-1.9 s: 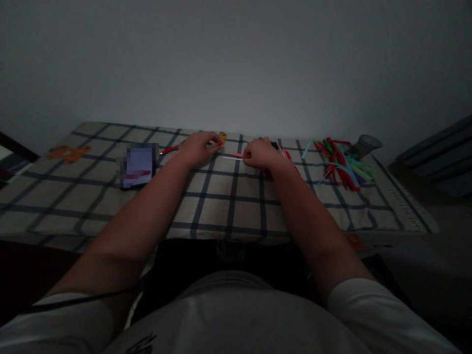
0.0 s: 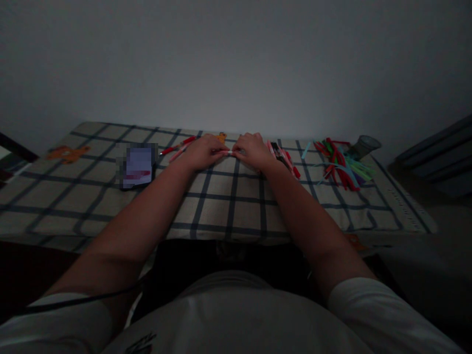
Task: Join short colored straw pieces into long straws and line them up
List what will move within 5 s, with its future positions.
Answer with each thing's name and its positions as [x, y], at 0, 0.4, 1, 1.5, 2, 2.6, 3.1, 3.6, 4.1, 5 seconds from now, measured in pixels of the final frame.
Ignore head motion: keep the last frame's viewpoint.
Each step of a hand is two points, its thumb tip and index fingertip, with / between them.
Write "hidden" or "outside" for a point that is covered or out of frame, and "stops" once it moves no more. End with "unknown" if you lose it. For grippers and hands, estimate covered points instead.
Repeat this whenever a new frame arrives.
thin white straw piece: [229, 152] [230, 152] [229, 149] [230, 146] [225, 143] [226, 144] stops
left hand: [227, 154]/[228, 155] [226, 154]/[228, 155] [225, 152]/[227, 151] [221, 150]/[224, 148] [219, 146]/[222, 141] [221, 148]/[222, 147] stops
right hand: [232, 151]/[231, 153] [232, 151]/[231, 154] [237, 148]/[234, 151] [238, 145]/[234, 144] [240, 156]/[240, 158] [242, 158]/[240, 158] [242, 157]/[240, 158] [238, 153]/[236, 155] [241, 144]/[236, 146] [240, 145]/[235, 146]

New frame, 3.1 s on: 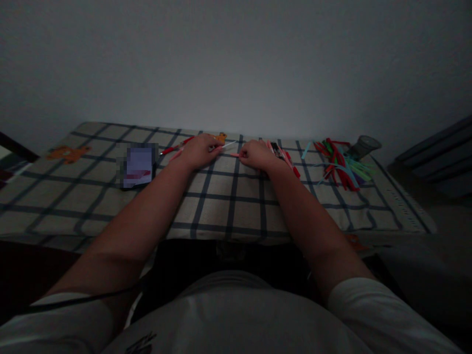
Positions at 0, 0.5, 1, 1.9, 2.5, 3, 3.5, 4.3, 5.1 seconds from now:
pink straw piece: [233, 155] [233, 155] [233, 155] [233, 155] [233, 155] [233, 155] [233, 155] [237, 155] [242, 147]
right hand: [242, 157]/[240, 158] [238, 153]/[236, 155] [241, 144]/[236, 146] [240, 145]/[236, 146] [239, 146]/[234, 148] [238, 147]/[231, 146] [238, 148]/[230, 144] [239, 156]/[241, 158] [243, 146]/[242, 148]

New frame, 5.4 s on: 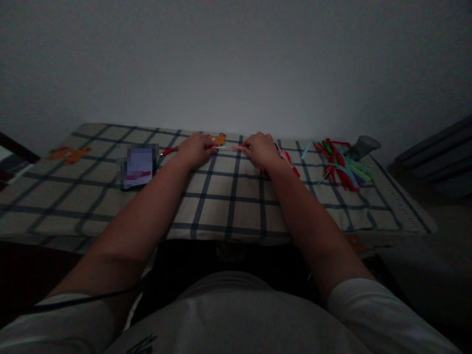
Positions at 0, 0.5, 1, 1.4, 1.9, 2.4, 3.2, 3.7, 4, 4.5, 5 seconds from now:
pink straw piece: [242, 148] [242, 149] [238, 150] [234, 151] [232, 151] stops
left hand: [215, 149]/[216, 148] [216, 149]/[218, 149] [218, 150]/[219, 150] [221, 151]/[222, 152] stops
right hand: [244, 147]/[242, 148] [243, 147]/[242, 149] [240, 148]/[239, 149] [237, 149]/[235, 151] [236, 149]/[234, 151] [232, 149]/[232, 151] [234, 148]/[232, 147] [239, 148]/[236, 149] [238, 148]/[237, 150] [236, 148]/[237, 152] [239, 148]/[236, 148]

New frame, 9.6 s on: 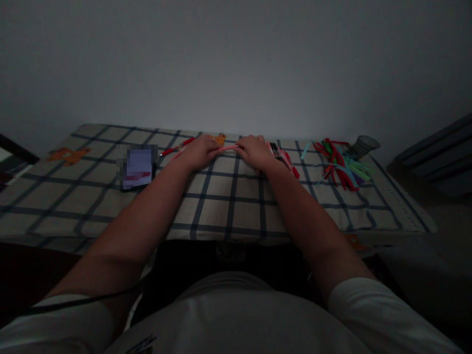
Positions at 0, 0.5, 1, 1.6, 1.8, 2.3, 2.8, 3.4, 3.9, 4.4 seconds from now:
pink straw piece: [229, 148] [229, 151] [229, 152] [228, 151] [228, 152] [230, 142] [262, 134] [263, 157] hidden hidden
left hand: [222, 151]/[224, 152] [224, 154]/[222, 158] [222, 153]/[220, 152] [226, 152]/[222, 155] [225, 152]/[221, 154] [230, 150]/[229, 155] [227, 152]/[224, 157] [216, 145]/[212, 147] [192, 160]/[181, 160] [181, 163]/[172, 161]
right hand: [235, 147]/[234, 149] [236, 150]/[235, 153] [233, 151]/[234, 157] [233, 150]/[234, 156] [232, 151]/[234, 156] [229, 138]/[227, 143] [261, 126]/[263, 133] [265, 146]/[268, 145] [260, 145]/[258, 144] [245, 139]/[247, 146]

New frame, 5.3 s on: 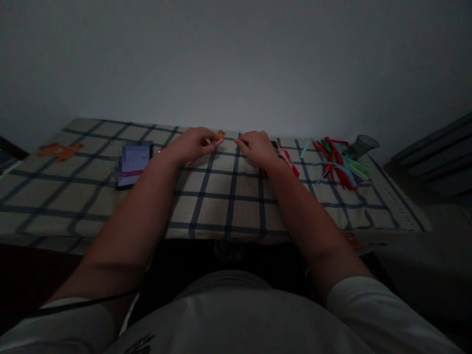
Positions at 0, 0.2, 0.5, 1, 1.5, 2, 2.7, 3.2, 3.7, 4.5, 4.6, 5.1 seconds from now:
pink straw piece: [206, 150] [224, 145] [229, 149] stops
left hand: [218, 145]/[219, 144] [225, 147]/[228, 147] [227, 150]/[230, 149] [226, 149]/[224, 149] [226, 150]/[225, 150] [221, 147]/[218, 146] [223, 150]/[222, 150] [223, 149]/[220, 148] [224, 151]/[222, 152] [223, 153]/[220, 155] [223, 152]/[221, 151] [224, 151]/[222, 149]
right hand: [235, 140]/[237, 148] [231, 141]/[232, 148] [230, 147]/[229, 151] [230, 148]/[229, 151] [231, 149]/[230, 153] [232, 147]/[231, 149] [231, 148]/[231, 151] [226, 150]/[230, 153] [230, 149]/[231, 151] [230, 152]/[232, 150] [228, 152]/[231, 149] [226, 150]/[231, 152]

